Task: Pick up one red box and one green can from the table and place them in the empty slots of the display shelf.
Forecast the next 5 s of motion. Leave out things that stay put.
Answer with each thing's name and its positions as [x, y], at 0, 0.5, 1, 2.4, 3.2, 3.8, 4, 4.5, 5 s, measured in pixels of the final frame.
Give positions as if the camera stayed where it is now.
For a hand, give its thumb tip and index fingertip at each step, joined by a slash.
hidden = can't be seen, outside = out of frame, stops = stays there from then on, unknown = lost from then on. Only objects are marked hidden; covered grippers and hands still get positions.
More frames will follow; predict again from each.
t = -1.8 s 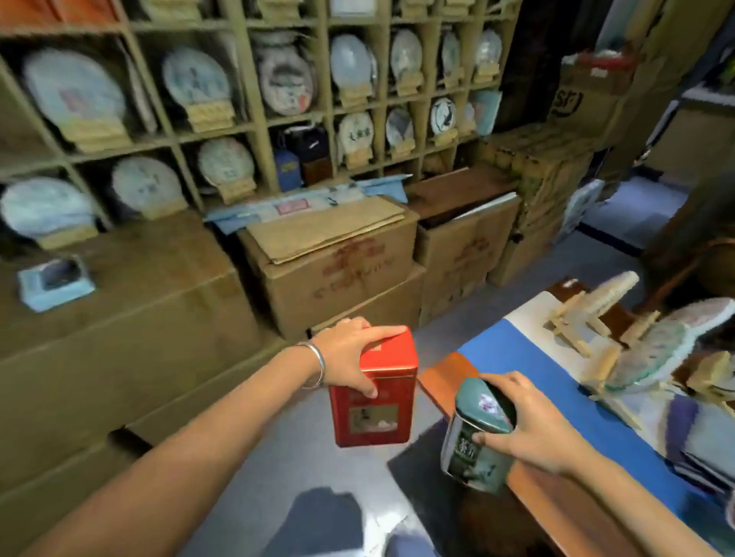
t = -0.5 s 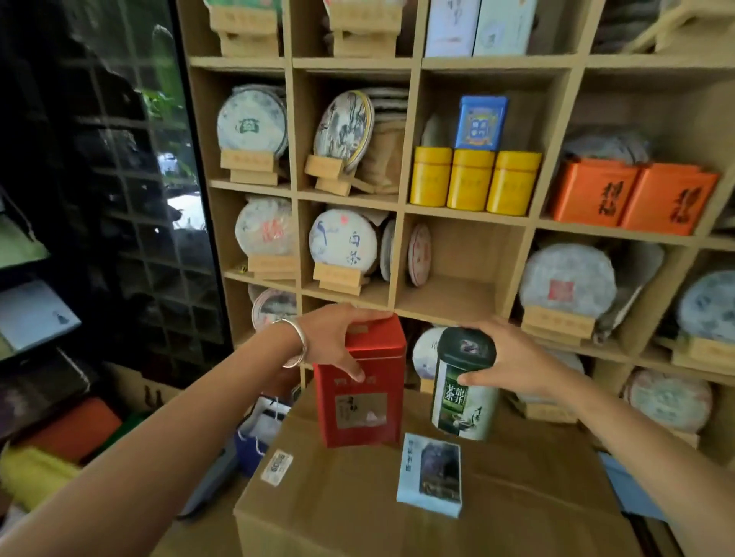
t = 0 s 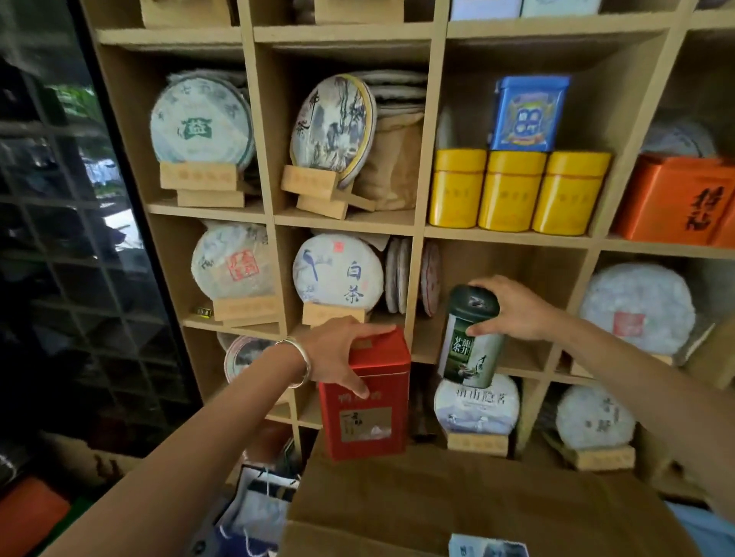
red tea tin: [365, 396] [344, 384] [372, 380] [527, 349] [515, 326] [514, 322] [514, 322] [510, 318] [508, 314]
green and white tea can: [472, 338] [440, 314] stops
left hand: [369, 390]/[394, 321] [348, 384]/[368, 320] [374, 379]/[394, 318] [481, 386]/[462, 322] [499, 361]/[481, 336] [482, 364]/[465, 349] [477, 370]/[465, 364] [476, 360]/[461, 367] [475, 358]/[462, 373]
right hand: [467, 335]/[467, 290] [436, 307]/[435, 277] [437, 308]/[436, 273] [539, 368]/[553, 325] [521, 338]/[535, 317] [519, 363]/[538, 351] [525, 376]/[538, 374] [525, 372]/[532, 369] [524, 369]/[530, 377]

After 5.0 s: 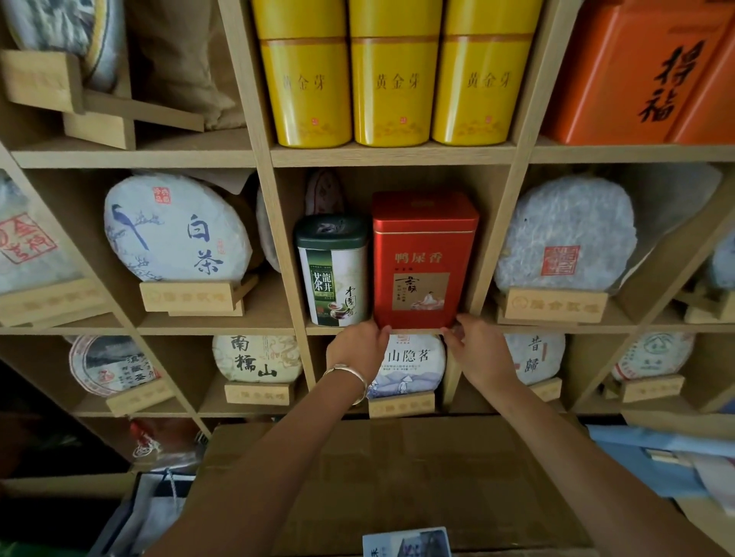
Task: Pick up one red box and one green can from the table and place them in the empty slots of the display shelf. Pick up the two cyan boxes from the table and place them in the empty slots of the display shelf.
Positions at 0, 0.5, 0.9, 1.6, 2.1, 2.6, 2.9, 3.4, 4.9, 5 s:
left hand: [386, 322]/[374, 340] [386, 320]/[374, 338] [387, 321]/[376, 340] [327, 317]/[320, 323] [320, 331]/[313, 321] [318, 334]/[312, 320] [341, 352]/[337, 346] [526, 425]/[519, 406] unknown
right hand: [445, 327]/[451, 335] [445, 326]/[450, 330] [446, 327]/[451, 330] [359, 344]/[364, 325] [353, 342]/[364, 321] [354, 349]/[365, 313] [375, 355]/[381, 329] [571, 452]/[597, 430] unknown

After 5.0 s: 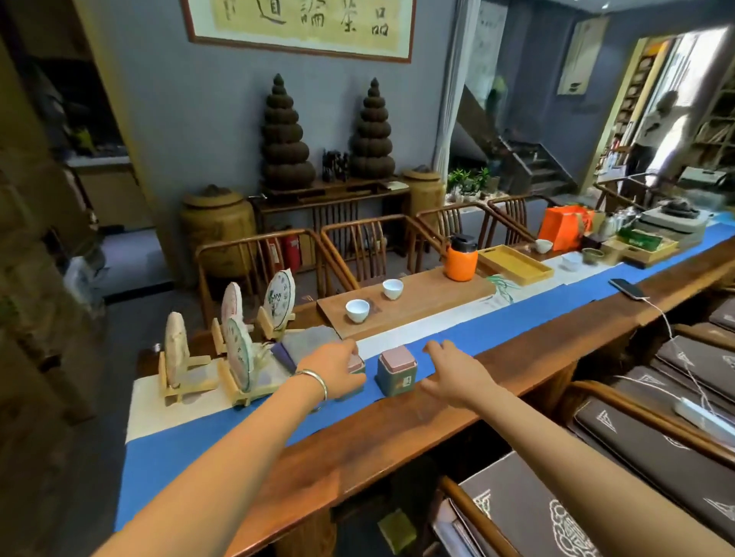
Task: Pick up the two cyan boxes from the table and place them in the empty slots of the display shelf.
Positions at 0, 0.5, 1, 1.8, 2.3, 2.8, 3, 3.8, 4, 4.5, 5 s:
cyan tin with pink lid: [354, 365] [348, 352] [350, 363] [315, 376] outside hidden hidden hidden hidden hidden hidden
cyan tin with pink lid: [396, 371] [394, 356] [392, 362] [363, 363] [166, 517] hidden hidden hidden hidden hidden hidden
left hand: [365, 374]/[357, 355] [360, 361]/[348, 334] [358, 370]/[346, 346] [324, 373]/[301, 348] outside unknown
right hand: [419, 377]/[426, 352] [403, 365]/[401, 333] [395, 370]/[393, 352] [367, 368]/[358, 344] [171, 537]/[138, 487] unknown

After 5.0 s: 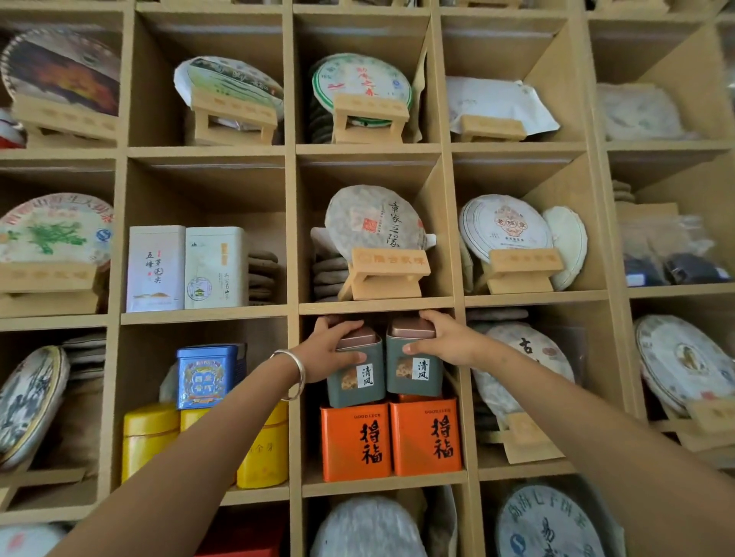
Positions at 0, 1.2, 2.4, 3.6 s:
right hand: [400, 350]/[418, 311] [403, 348]/[396, 333] stops

